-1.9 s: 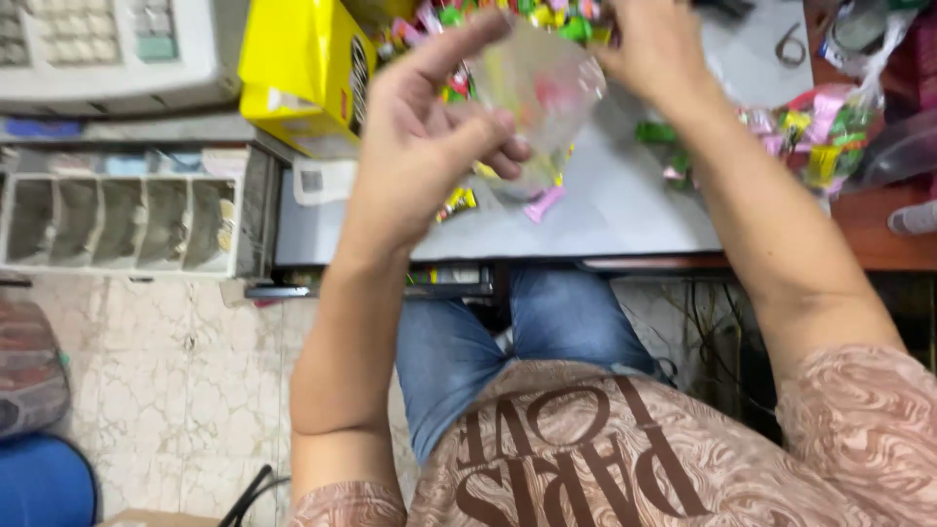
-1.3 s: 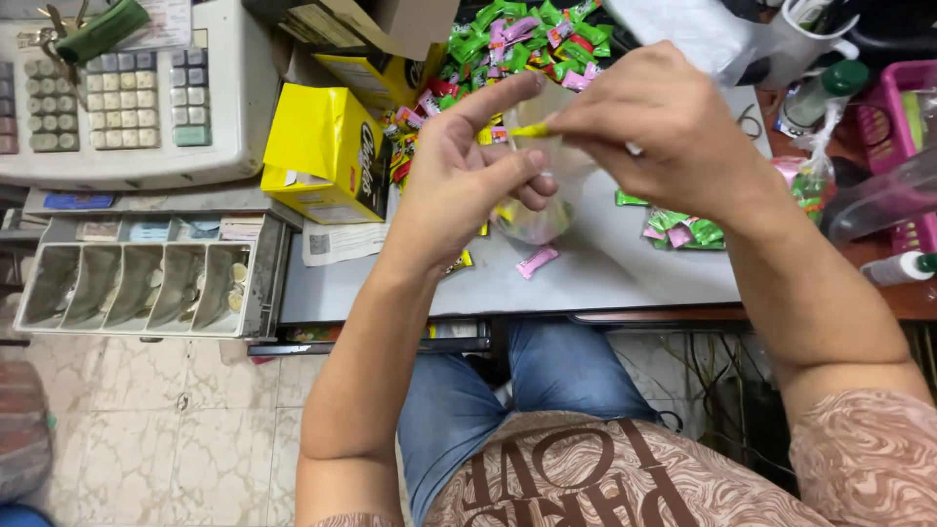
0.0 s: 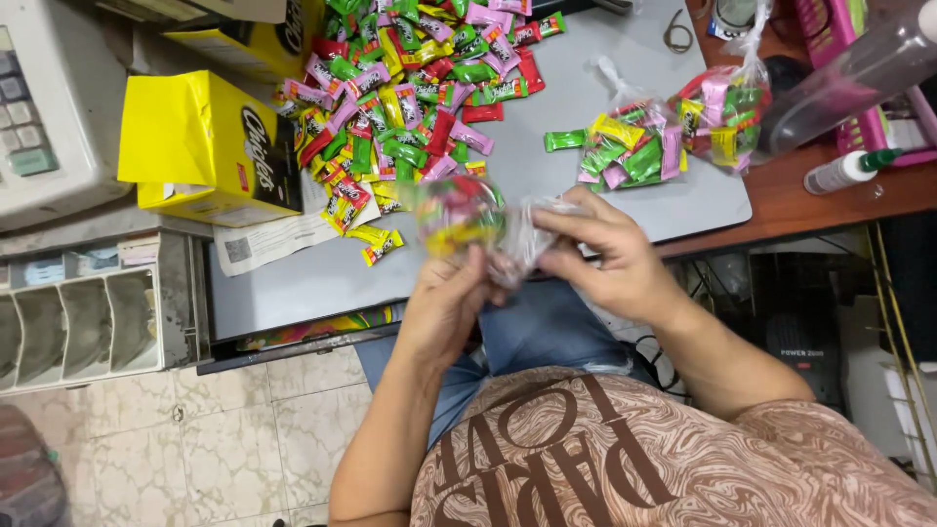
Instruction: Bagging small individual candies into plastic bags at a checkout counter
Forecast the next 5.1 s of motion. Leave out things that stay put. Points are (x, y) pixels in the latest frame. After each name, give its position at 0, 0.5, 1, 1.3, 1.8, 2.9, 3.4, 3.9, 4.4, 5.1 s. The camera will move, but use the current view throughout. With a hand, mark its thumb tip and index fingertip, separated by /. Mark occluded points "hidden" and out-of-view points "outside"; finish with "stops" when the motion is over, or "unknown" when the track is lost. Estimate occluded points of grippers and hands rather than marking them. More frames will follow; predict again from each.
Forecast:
clear plastic candy bag: (468, 222) (529, 291) (521, 262) (525, 250) (504, 253) (584, 77) stops
pack of empty plastic bags: outside outside outside outside outside outside (490, 62) (476, 180) (489, 215) outside
left hand: (482, 250)/(495, 256) (506, 240)/(517, 237) (491, 244)/(509, 222) (502, 249)/(494, 246) (525, 257)/(511, 232) (513, 217)/(511, 206) (385, 181)/(384, 161) (423, 193)/(453, 165) (424, 189)/(432, 198) (47, 307)/(86, 294)
right hand: (547, 260)/(532, 232) (539, 245)/(529, 245) (524, 251)/(535, 218) (518, 248)/(521, 228) (540, 233)/(521, 228) outside (586, 46)/(543, 32) (548, 132)/(491, 145) (507, 276)/(481, 160) (587, 55)/(569, 20)

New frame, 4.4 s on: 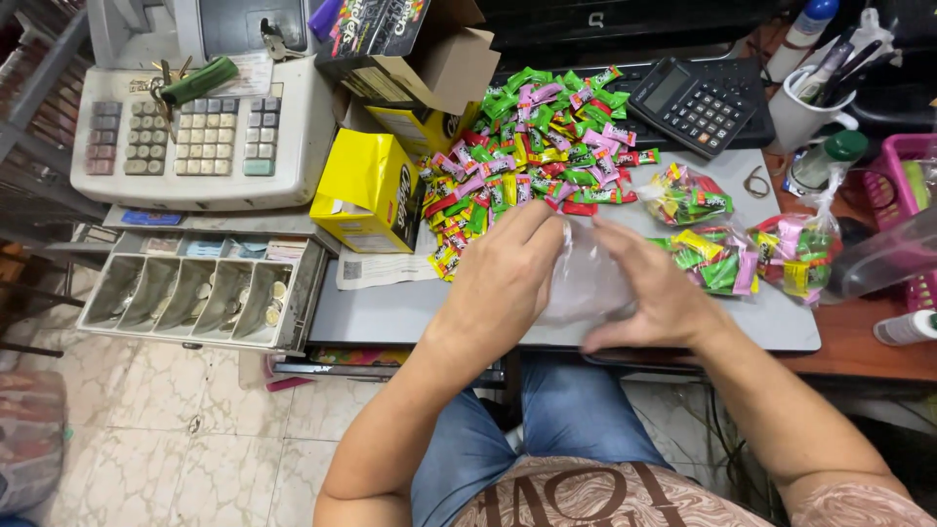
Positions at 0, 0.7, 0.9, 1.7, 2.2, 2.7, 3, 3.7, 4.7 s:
clear plastic candy bag: hidden (474, 300) (477, 289) (551, 290) (567, 267) (558, 302) (562, 312) (450, 72) (535, 119)
pack of empty plastic bags: (589, 275) (635, 132) (666, 71) (680, 108) stops
left hand: (553, 238)/(556, 247) (356, 231)/(367, 233) (410, 240)/(414, 245) (504, 288)/(494, 253) (482, 291)/(469, 269) (528, 300)/(494, 281) (568, 299)/(531, 290) (384, 71)/(428, 37) (527, 90)/(527, 26)
right hand: (590, 331)/(588, 233) (680, 179)/(671, 151) (652, 118)/(689, 38) (579, 239)/(569, 238) (638, 199)/(639, 196) (591, 279)/(620, 235) (577, 307)/(569, 290) (494, 190)/(492, 166) (532, 48)/(525, 52)

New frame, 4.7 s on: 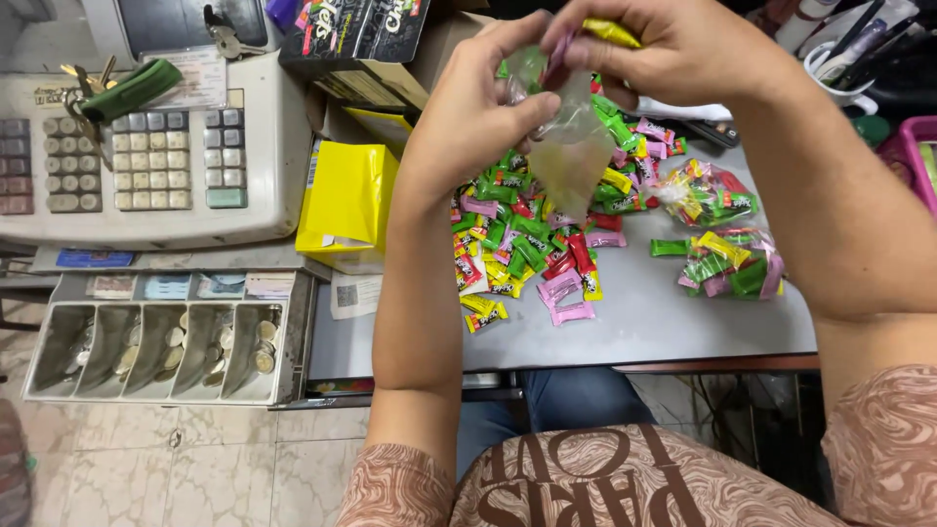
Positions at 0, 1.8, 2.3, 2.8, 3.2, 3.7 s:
clear plastic candy bag: (564, 135) (568, 116) (555, 115) (555, 111) (558, 114) (573, 119)
pink wrapped candy: hidden hidden hidden (645, 149) (679, 93) hidden
left hand: (555, 103)/(552, 23) (562, 106)/(562, 55) (560, 97)/(556, 47) (556, 90)/(545, 39) (559, 99)/(545, 52) (580, 112)/(595, 55)

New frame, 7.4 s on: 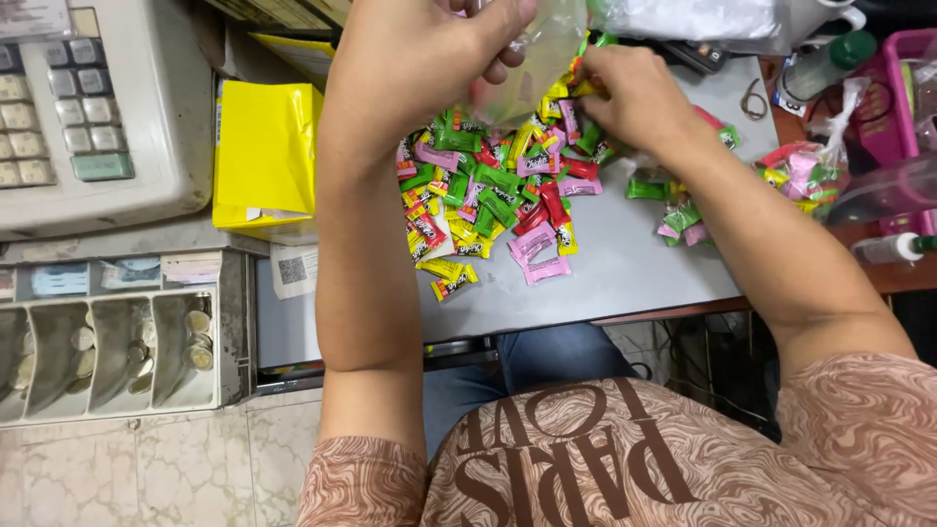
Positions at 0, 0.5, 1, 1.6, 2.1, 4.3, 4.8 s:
clear plastic candy bag: (527, 62) (560, 68) (529, 67) (547, 62) (517, 63) (522, 72) (525, 58)
left hand: (524, 3)/(506, 46) (567, 40)/(542, 81) (531, 7)/(518, 50) (544, 18)/(525, 72) outside/(503, 50) (534, 8)/(528, 58) outside/(522, 49)

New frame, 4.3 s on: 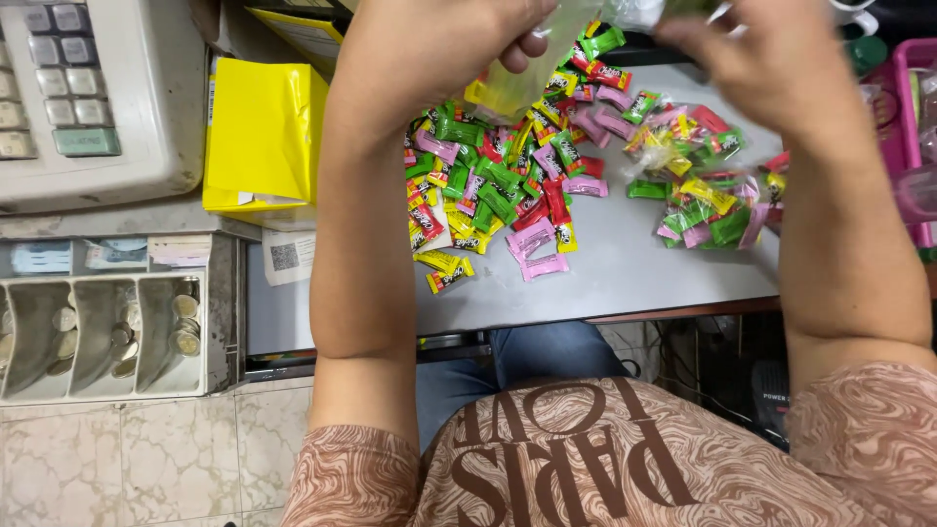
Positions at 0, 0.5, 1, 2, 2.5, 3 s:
clear plastic candy bag: (527, 66) (532, 52) outside (502, 299) (615, 380) (612, 364)
left hand: outside/(534, 51) outside/(529, 42) outside/(724, 102) (532, 325)/(530, 321) (600, 344)/(629, 350) (594, 333)/(622, 323)

